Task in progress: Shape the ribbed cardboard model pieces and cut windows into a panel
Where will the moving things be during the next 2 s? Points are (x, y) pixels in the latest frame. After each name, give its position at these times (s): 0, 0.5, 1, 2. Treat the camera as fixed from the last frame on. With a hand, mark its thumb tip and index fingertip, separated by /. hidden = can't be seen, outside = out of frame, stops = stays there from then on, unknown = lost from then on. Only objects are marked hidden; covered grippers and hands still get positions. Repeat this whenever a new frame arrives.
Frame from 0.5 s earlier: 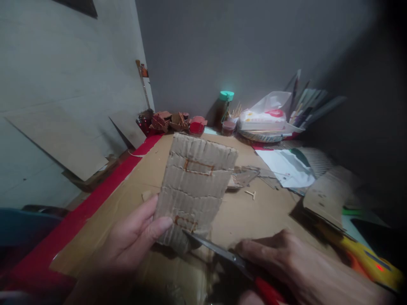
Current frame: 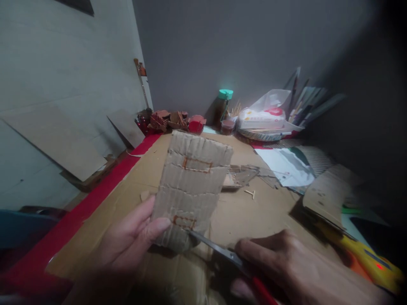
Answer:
ribbed cardboard panel with two marked rectangles: (191, 191) (186, 192) (186, 194) (172, 184)
red-handled scissors: (240, 263) (234, 268) (236, 271) (232, 271)
left hand: (176, 211)/(177, 193) (169, 211)/(172, 191) (163, 211)/(166, 196) (160, 223)/(158, 200)
right hand: (234, 284)/(250, 291) (238, 300)/(248, 298) outside outside

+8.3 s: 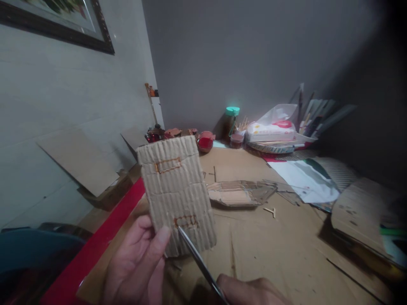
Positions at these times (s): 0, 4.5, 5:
ribbed cardboard panel with two marked rectangles: (177, 196) (164, 206) (166, 208)
left hand: (171, 221)/(167, 217) (174, 236)/(165, 213) (179, 241)/(171, 220)

